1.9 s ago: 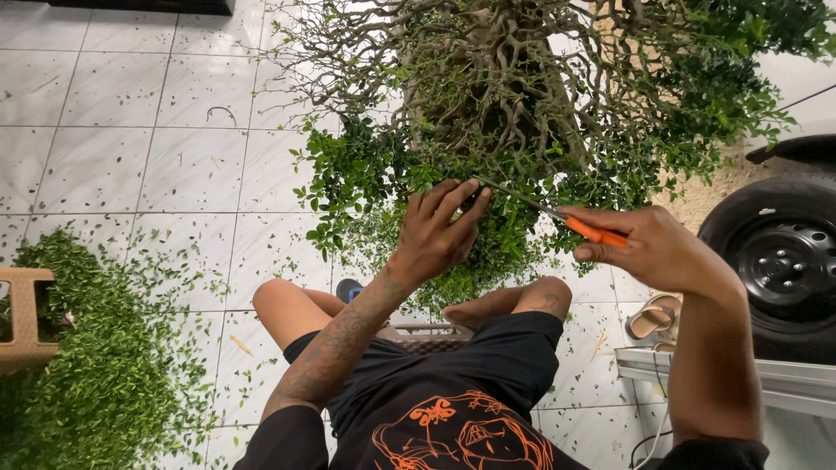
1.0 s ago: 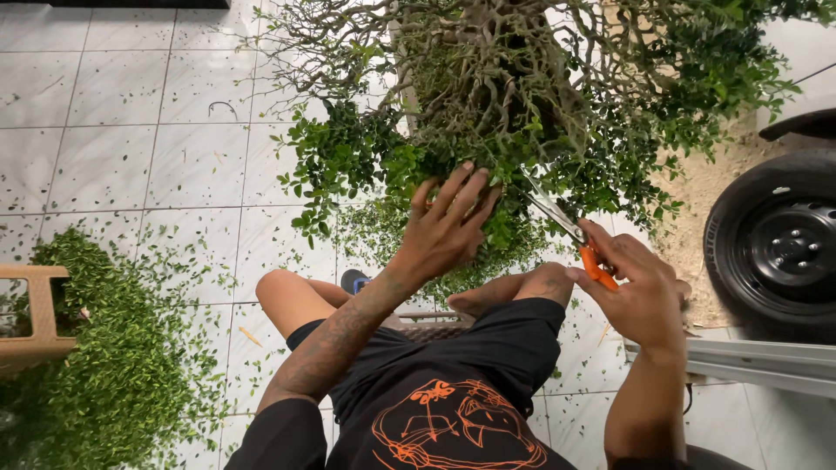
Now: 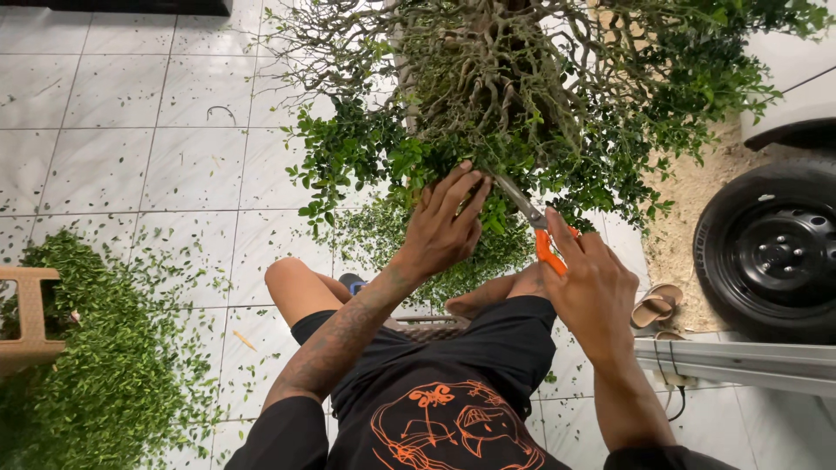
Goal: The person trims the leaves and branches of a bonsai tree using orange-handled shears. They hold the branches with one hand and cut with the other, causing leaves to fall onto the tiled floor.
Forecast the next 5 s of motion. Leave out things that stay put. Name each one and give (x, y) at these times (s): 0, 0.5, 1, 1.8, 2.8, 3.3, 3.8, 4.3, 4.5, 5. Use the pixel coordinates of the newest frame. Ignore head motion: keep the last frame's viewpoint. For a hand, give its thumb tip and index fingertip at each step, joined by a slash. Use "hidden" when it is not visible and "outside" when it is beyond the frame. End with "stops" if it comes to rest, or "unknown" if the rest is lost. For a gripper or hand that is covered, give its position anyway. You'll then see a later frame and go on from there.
orange-handled pruning shears: (538, 222) (534, 216) (532, 218) (533, 225) (529, 218) (569, 245) (561, 228) (545, 222) (544, 225) (551, 219)
left hand: (470, 209)/(494, 180) (472, 210)/(493, 179) (475, 207)/(492, 178) (473, 211)/(493, 180) (473, 212)/(492, 182) (474, 214)/(519, 181) (481, 222)/(507, 180) (488, 226)/(497, 174) stops
right hand: (548, 263)/(551, 212) (543, 244)/(544, 207) (538, 241)/(545, 210) (530, 248)/(547, 217) (525, 245)/(539, 212) (554, 272)/(578, 238) (549, 258)/(568, 222) (537, 247)/(552, 214) (537, 246)/(550, 213) (550, 244)/(560, 208)

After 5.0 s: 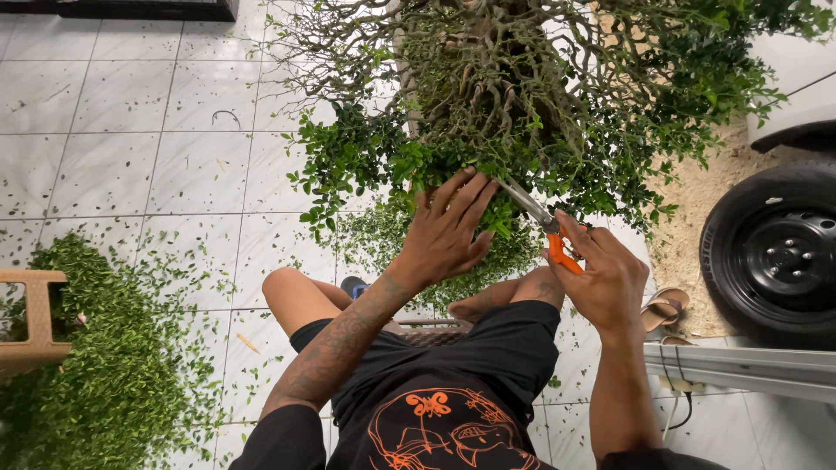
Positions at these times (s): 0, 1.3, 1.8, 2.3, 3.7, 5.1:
orange-handled pruning shears: (550, 225) (547, 226) (544, 226) (541, 227) (571, 205) (564, 246)
right hand: (549, 249)/(559, 214) (539, 249)/(554, 214) (535, 251)/(550, 216) (529, 252)/(545, 218) (598, 237)/(585, 193) (561, 279)/(573, 237)

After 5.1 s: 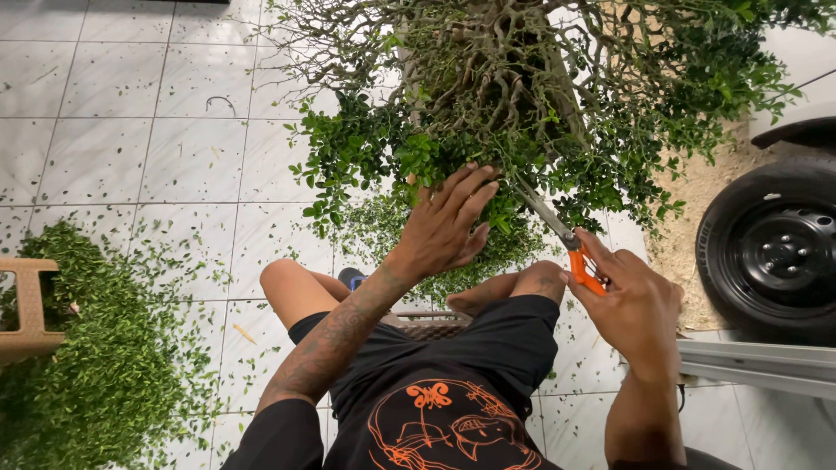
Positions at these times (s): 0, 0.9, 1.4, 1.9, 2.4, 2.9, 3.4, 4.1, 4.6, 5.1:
orange-handled pruning shears: (572, 243) (578, 234) (614, 268) (620, 265) (554, 242) (550, 189) (568, 198) (527, 200) (570, 203) (532, 219)
left hand: (485, 223)/(497, 184) (489, 224)/(493, 185) (486, 235)/(487, 220) (476, 201)/(475, 187) (467, 190)/(468, 161) (471, 186)/(460, 160) (492, 154)/(469, 119) (435, 144)/(439, 139) (492, 155)/(472, 115) (439, 130)/(439, 122)
right hand: (569, 276)/(583, 234) (596, 274)/(591, 223) (601, 304)/(632, 256) (596, 297)/(630, 250) (549, 282)/(568, 230) (545, 234)/(565, 174) (548, 238)/(576, 184) (510, 243)/(530, 187) (547, 245)/(573, 187) (516, 269)/(521, 205)

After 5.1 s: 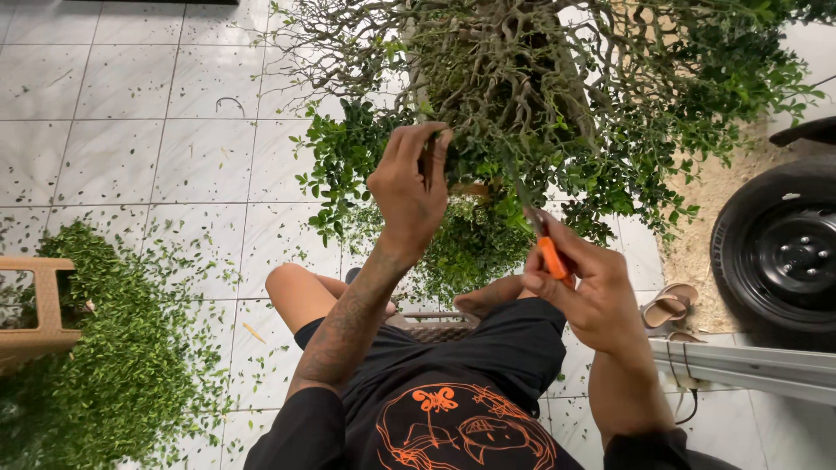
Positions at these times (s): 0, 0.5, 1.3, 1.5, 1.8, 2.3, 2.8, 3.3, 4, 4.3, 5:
orange-handled pruning shears: (539, 228) (529, 214) (529, 199) (533, 203) (545, 206) (525, 215) (523, 210) (525, 210) (552, 200) (549, 196) (560, 211)
left hand: (445, 137)/(444, 128) (446, 117)/(445, 114) (462, 113)/(454, 102) (461, 115)/(453, 102) (442, 135)/(443, 117) (433, 149)/(432, 141) (438, 149)/(435, 144) (439, 150)/(436, 145) (450, 165)/(452, 164) (453, 172)/(458, 164) (433, 155)/(432, 151)
right hand: (523, 279)/(528, 214) (530, 254)/(532, 207) (530, 238)/(540, 246) (535, 243)/(530, 220) (540, 254)/(553, 195) (521, 263)/(536, 203) (521, 257)/(533, 195) (525, 256)/(537, 200) (570, 255)/(570, 192) (575, 255)/(569, 182) (574, 246)/(572, 193)

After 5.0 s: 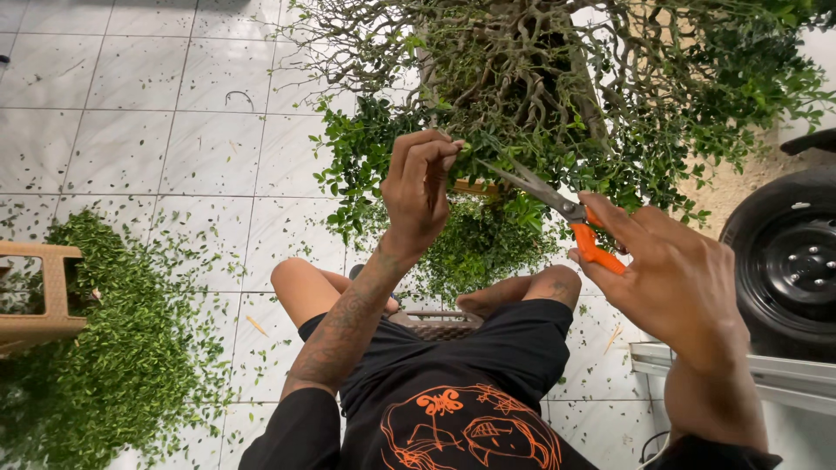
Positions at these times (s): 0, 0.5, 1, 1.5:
orange-handled pruning shears: (573, 211) (590, 246) (585, 229) (559, 217)
left hand: (449, 152)/(448, 148) (495, 154)/(488, 128) (500, 139)/(491, 138) (493, 137)/(486, 127)
right hand: (586, 247)/(586, 193) (574, 294)/(594, 232) (575, 276)/(589, 221) (558, 258)/(548, 227)

